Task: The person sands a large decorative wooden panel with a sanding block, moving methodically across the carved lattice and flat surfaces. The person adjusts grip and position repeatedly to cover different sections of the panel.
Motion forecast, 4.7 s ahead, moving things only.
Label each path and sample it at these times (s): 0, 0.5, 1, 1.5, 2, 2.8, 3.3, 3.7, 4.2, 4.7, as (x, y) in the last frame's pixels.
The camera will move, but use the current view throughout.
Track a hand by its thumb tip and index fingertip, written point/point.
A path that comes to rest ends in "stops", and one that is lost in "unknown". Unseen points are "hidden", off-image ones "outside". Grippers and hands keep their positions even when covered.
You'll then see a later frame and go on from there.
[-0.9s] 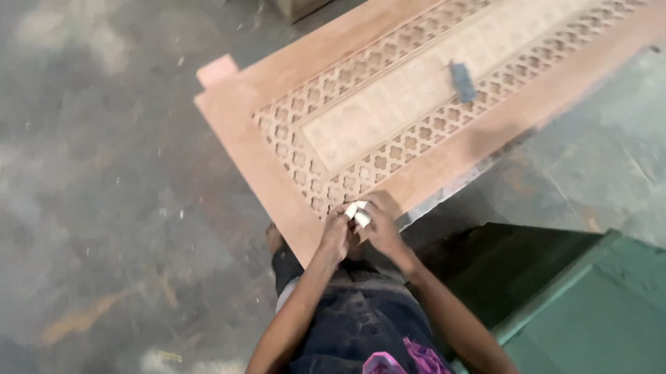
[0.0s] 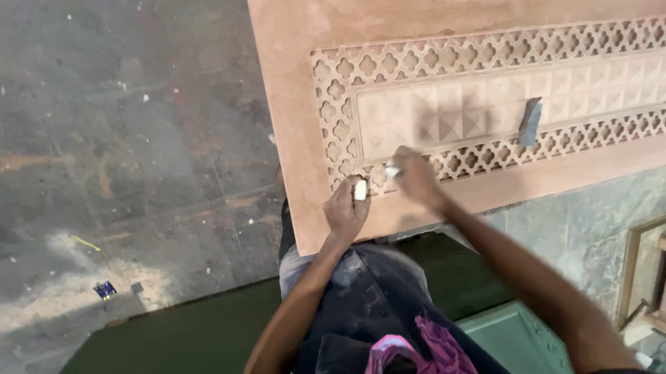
small folded gray sandpaper piece: (389, 166) (399, 163) (409, 159) (420, 156) (408, 187) (398, 169) (403, 167) (407, 166) (396, 172) (386, 178)
left hand: (364, 188)/(358, 177) (373, 184)/(364, 177) (376, 179)/(364, 175) (373, 187)/(370, 178) (394, 186)/(396, 183) (372, 181)/(376, 173) (366, 178)/(370, 169) (369, 197)/(367, 187) (390, 204)/(383, 183) (367, 216)/(354, 199)
right hand: (399, 175)/(390, 166) (397, 183)/(390, 173) (394, 181)/(390, 173) (418, 166)/(410, 162) (421, 198)/(415, 182) (402, 174)/(392, 166) (398, 176)/(390, 169) (409, 171)/(404, 170) (396, 176)/(392, 168) (393, 192)/(381, 185)

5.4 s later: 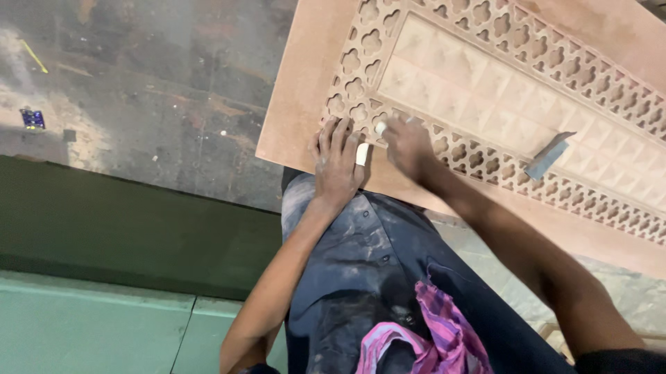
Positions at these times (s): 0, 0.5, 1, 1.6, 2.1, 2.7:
small folded gray sandpaper piece: (385, 128) (384, 131) (387, 119) (391, 104) stops
left hand: (362, 151)/(358, 133) (365, 155)/(363, 132) (361, 161)/(360, 132) (360, 166)/(360, 134) (361, 166)/(359, 134) (352, 166)/(350, 132)
right hand: (388, 144)/(381, 136) (393, 139)/(384, 124) (383, 131)/(377, 117) (392, 109)/(386, 105) (378, 123)/(375, 112) (383, 105)/(377, 106)

